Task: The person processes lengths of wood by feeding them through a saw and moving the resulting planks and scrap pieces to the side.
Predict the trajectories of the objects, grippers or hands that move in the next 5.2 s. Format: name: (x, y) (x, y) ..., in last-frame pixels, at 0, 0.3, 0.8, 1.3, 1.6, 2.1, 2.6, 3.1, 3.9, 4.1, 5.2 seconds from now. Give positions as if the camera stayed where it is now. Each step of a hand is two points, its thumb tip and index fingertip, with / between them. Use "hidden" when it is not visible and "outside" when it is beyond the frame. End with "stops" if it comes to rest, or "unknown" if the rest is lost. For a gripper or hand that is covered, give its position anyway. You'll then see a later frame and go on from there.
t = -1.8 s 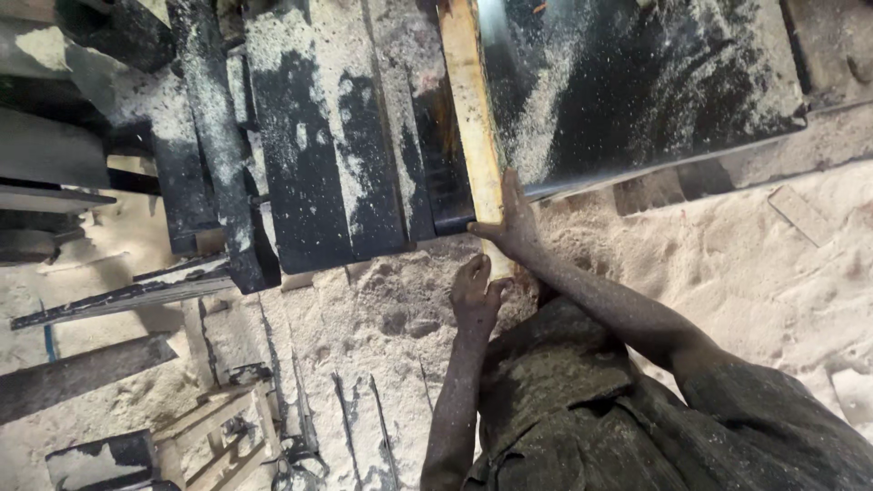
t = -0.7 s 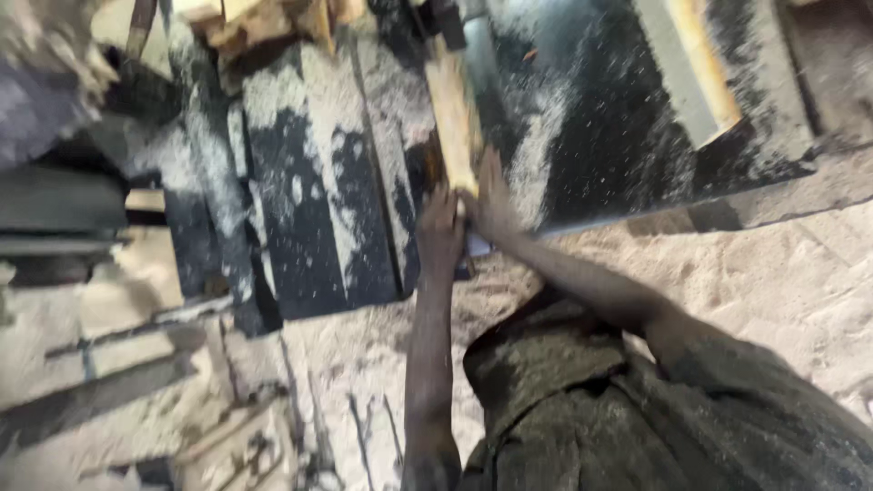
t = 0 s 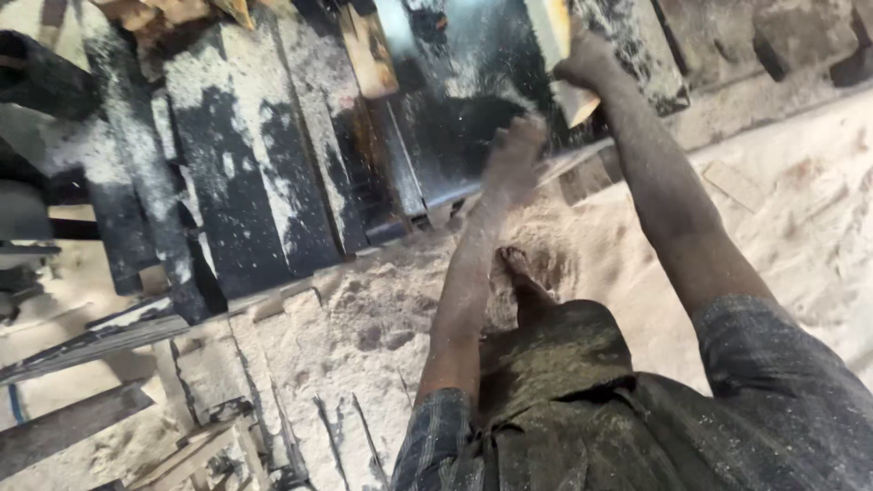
narrow yellow wood length with bark: (366, 41) (366, 41) (366, 41) (366, 41) (366, 41) (366, 41) (366, 41) (493, 37) (401, 116) (397, 96) (397, 46)
thin yellow wood length with bark: (562, 48) (493, 104) (384, 142) (382, 102) (391, 104) (405, 59) (375, 41) (353, 28) hidden hidden hidden
left hand: (555, 161)/(540, 121) (529, 262)/(520, 235) (467, 295)/(442, 256) (449, 236)/(402, 221) (452, 257)/(433, 237) (434, 212)/(433, 189) (407, 138)/(396, 118) (466, 161)/(433, 137) (464, 262)/(451, 235) (456, 235)/(437, 208) (433, 180)/(430, 167)
right hand: (549, 67)/(573, 11) (508, 228)/(535, 170) (396, 243)/(433, 164) (391, 179)/(424, 117) (430, 218)/(437, 183) (434, 187)/(446, 151) (407, 99)/(415, 71) (506, 129)/(529, 77) (402, 192)/(424, 133) (394, 165)/(416, 110) (424, 149)/(433, 107)

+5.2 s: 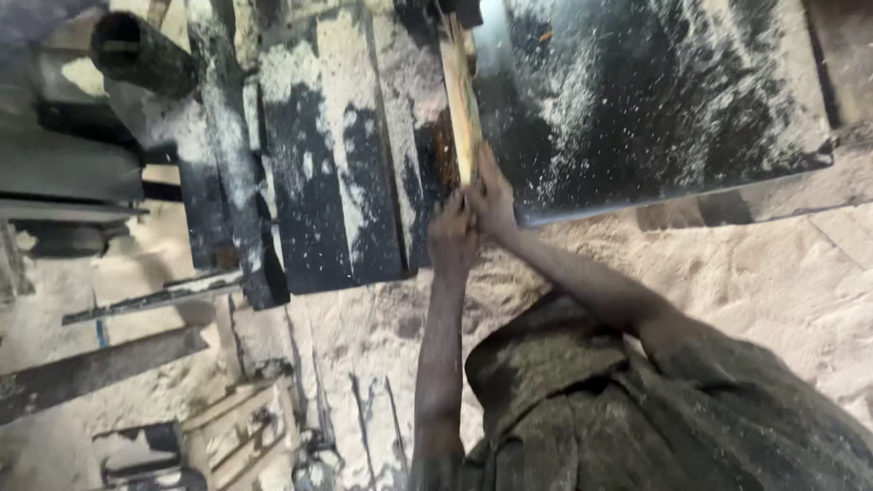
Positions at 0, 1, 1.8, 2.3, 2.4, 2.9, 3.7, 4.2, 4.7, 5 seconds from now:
wide knotted log slab with orange edge: hidden outside (572, 253) (459, 256) (451, 259) (458, 235) (450, 187) (439, 175) (432, 161) (429, 155)
left hand: (472, 215)/(472, 203) (491, 243)/(455, 204) (536, 365)/(537, 347) (481, 343)/(482, 307) (475, 340)/(476, 304) (475, 335)/(475, 301) (444, 286)/(455, 257) (433, 283)/(447, 248) (423, 247)/(431, 214) (417, 221)/(424, 191)
right hand: (468, 185)/(483, 147) (716, 61)/(802, 1) (559, 352)/(603, 301) (496, 328)/(531, 272) (491, 324)/(524, 270) (494, 312)/(528, 263) (493, 279)/(504, 249) (492, 279)/(490, 268) (494, 230)/(512, 196) (491, 211)/(495, 188)

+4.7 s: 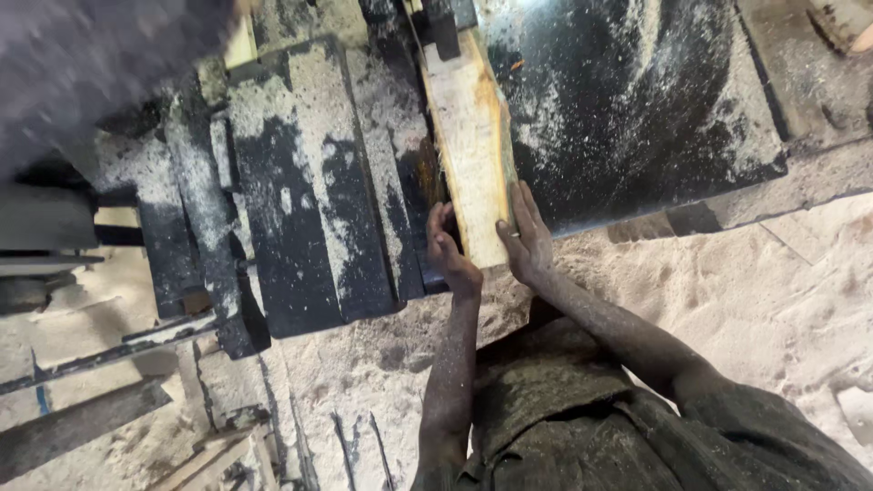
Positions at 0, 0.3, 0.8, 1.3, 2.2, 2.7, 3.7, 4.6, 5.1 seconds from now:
wide knotted log slab with orange edge: (471, 130) (477, 116) (482, 72) (548, 182) stops
curved pale log slab: hidden hidden hidden hidden (535, 288) (412, 341) (399, 281) (368, 234) (370, 207)
left hand: (437, 235)/(439, 203) (430, 208)/(432, 180) (409, 157)/(419, 135) (433, 183)/(403, 180) (514, 340)/(497, 308) (475, 357)/(469, 334) (454, 339)/(448, 311) (428, 234)/(426, 219) (403, 186)/(403, 177)
right hand: (504, 218)/(519, 183) (500, 198)/(505, 174) (484, 145)/(493, 114) outside (521, 365)/(557, 311) (498, 363)/(512, 323) (489, 330)/(503, 299) (473, 229)/(479, 212) (458, 179)/(462, 164)

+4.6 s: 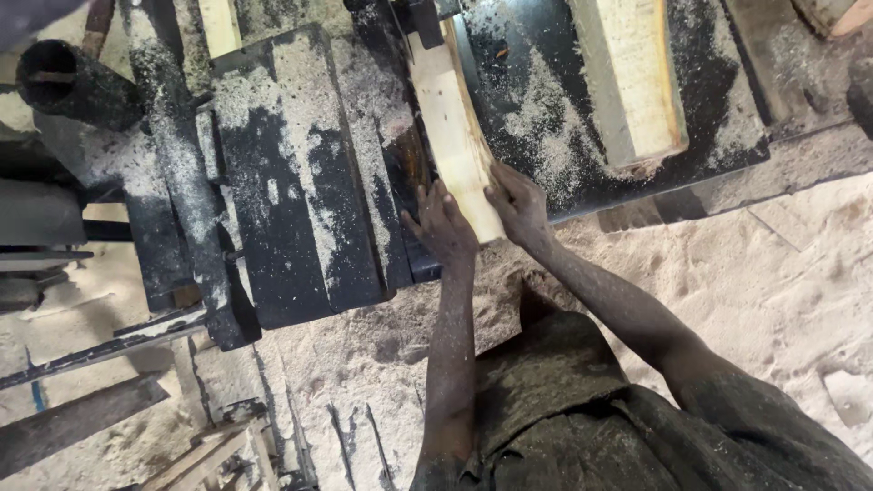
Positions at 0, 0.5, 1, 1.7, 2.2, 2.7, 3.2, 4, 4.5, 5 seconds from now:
wide knotted log slab with orange edge: (630, 71) (630, 71) (611, 85) (490, 263) (481, 232) (456, 193) (461, 183) (440, 119) (609, 80) (609, 80)
curved pale log slab: (447, 116) (446, 87) (631, 131) (631, 131) (631, 131) (631, 131) (631, 131) (631, 131) (662, 79) (515, 280)
left hand: (444, 192)/(438, 179) (417, 140)/(412, 135) (460, 183)/(442, 163) (515, 382)/(507, 335) (504, 351)/(484, 313) (471, 315)/(454, 291) (461, 300)/(448, 259) (410, 188)/(395, 158) (399, 152)/(376, 138) (551, 376)/(537, 340)
right hand: (490, 187)/(494, 170) (472, 135)/(475, 120) (583, 95)/(654, 20) (498, 341)/(546, 266) (489, 310)/(537, 237) (497, 270)/(521, 225) (516, 275)/(521, 244) (479, 153)/(484, 129) (600, 88)/(661, 17) (515, 332)/(542, 264)

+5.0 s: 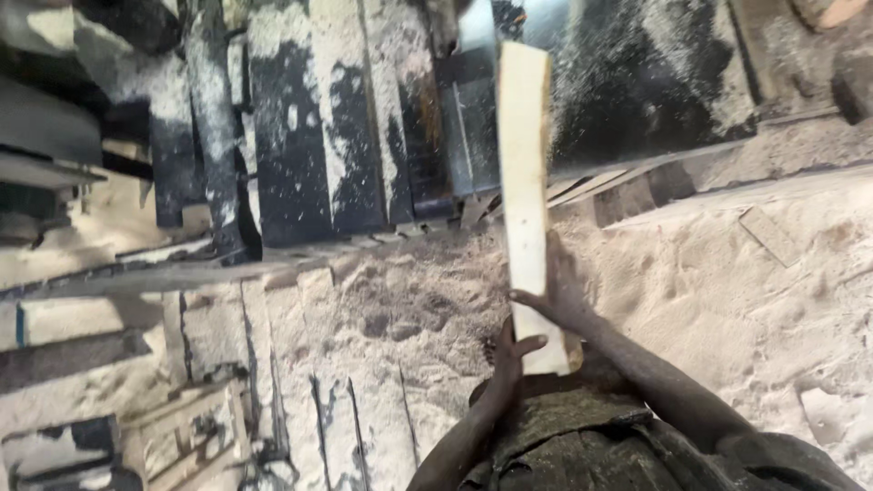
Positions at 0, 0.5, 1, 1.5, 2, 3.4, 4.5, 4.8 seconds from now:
wide knotted log slab with orange edge: (629, 42) (629, 42) (629, 42) (629, 42) (629, 42) (524, 231) (462, 160) (498, 160)
curved pale log slab: (527, 205) (479, 183) (518, 137) (554, 74) (588, 42) hidden (724, 98) (724, 98)
left hand: (542, 336)/(531, 304) (498, 306)/(498, 279) (499, 278)/(469, 247) (504, 267)/(484, 247) (485, 191)/(480, 167) (525, 370)/(512, 318) (432, 280)/(421, 252) (453, 279)/(447, 240)
right hand: (511, 291)/(544, 226) (473, 248)/(503, 192) (486, 232)/(504, 181) (523, 226)/(532, 196) (523, 145)/(527, 122) (480, 307)/(542, 235) (485, 224)/(499, 188) (514, 258)/(519, 227)

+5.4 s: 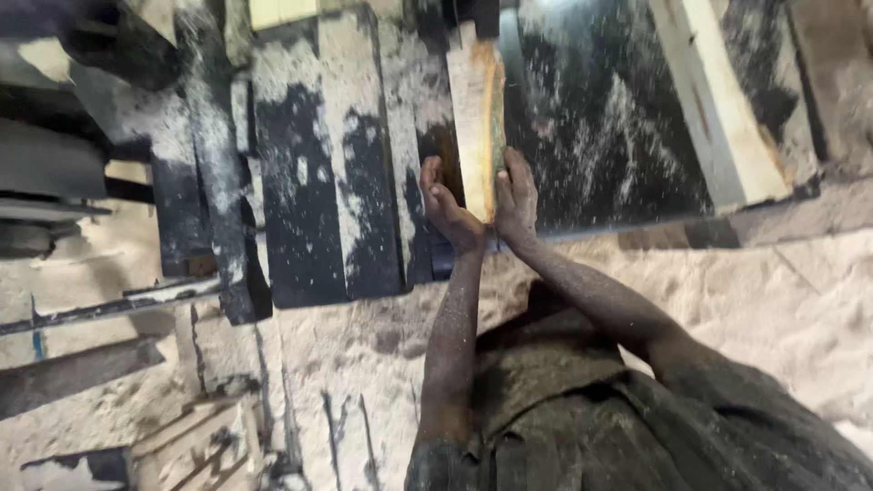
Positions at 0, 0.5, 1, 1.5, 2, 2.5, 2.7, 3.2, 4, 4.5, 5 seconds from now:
wide knotted log slab with orange edge: (476, 109) (459, 77) (651, 52) (651, 52) (651, 52) (651, 52) (651, 52) (651, 52) (570, 166) (493, 206) (501, 180)
curved pale log slab: (716, 95) (716, 95) (554, 169) (477, 228) (474, 178) (495, 144) (501, 116) (486, 46) hidden hidden hidden
left hand: (431, 182)/(431, 154) (398, 107)/(401, 97) (560, 282)/(537, 252) (509, 327)/(501, 296) (499, 279)/(488, 247) (501, 285)/(483, 263) (499, 270)/(483, 247) (470, 165)/(462, 145) (570, 304)/(534, 253) (515, 340)/(503, 300) (510, 315)/(489, 270)
right hand: (503, 169)/(511, 146) (501, 88)/(512, 53) (548, 236)/(591, 178) (470, 291)/(501, 215) (459, 231)/(494, 160) (512, 253)/(519, 232) (514, 226)/(517, 210) (495, 120)/(497, 106) (547, 249)/(589, 206) (468, 269)/(521, 199) (473, 237)/(521, 171)

